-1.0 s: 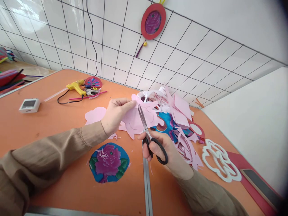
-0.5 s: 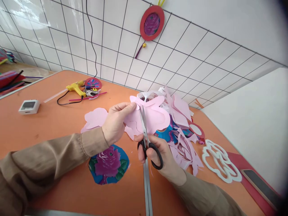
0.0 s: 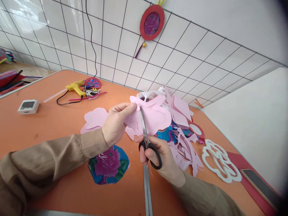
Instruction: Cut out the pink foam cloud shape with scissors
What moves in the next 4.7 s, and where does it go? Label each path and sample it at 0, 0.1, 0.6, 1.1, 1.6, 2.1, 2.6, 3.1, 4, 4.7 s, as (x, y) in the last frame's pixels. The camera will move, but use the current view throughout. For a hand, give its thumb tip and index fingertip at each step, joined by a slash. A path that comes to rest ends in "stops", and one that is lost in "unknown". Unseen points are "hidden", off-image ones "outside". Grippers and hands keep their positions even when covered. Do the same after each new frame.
pink foam cloud shape: (149, 118) (149, 118) (148, 118) (148, 120) (148, 118) (148, 120) (148, 120) (148, 120) (145, 143) (144, 155)
black-handled scissors: (146, 137) (146, 137) (145, 140) (146, 138) (146, 139) (146, 138) (146, 138) (145, 138) (187, 116) (169, 123)
left hand: (142, 103)/(135, 114) (142, 103)/(135, 113) (140, 103)/(134, 112) (141, 103)/(136, 114) (140, 103)/(135, 112) (141, 103)/(135, 114) (141, 104)/(137, 114) (141, 104)/(136, 114) (154, 128)/(144, 135) (156, 142)/(143, 148)
right hand: (145, 148)/(136, 144) (144, 149)/(136, 145) (144, 153)/(136, 146) (145, 150)/(136, 144) (145, 151)/(137, 145) (145, 150)/(136, 145) (144, 150)/(137, 146) (143, 149)/(136, 145) (166, 127)/(171, 114) (153, 138)/(154, 119)

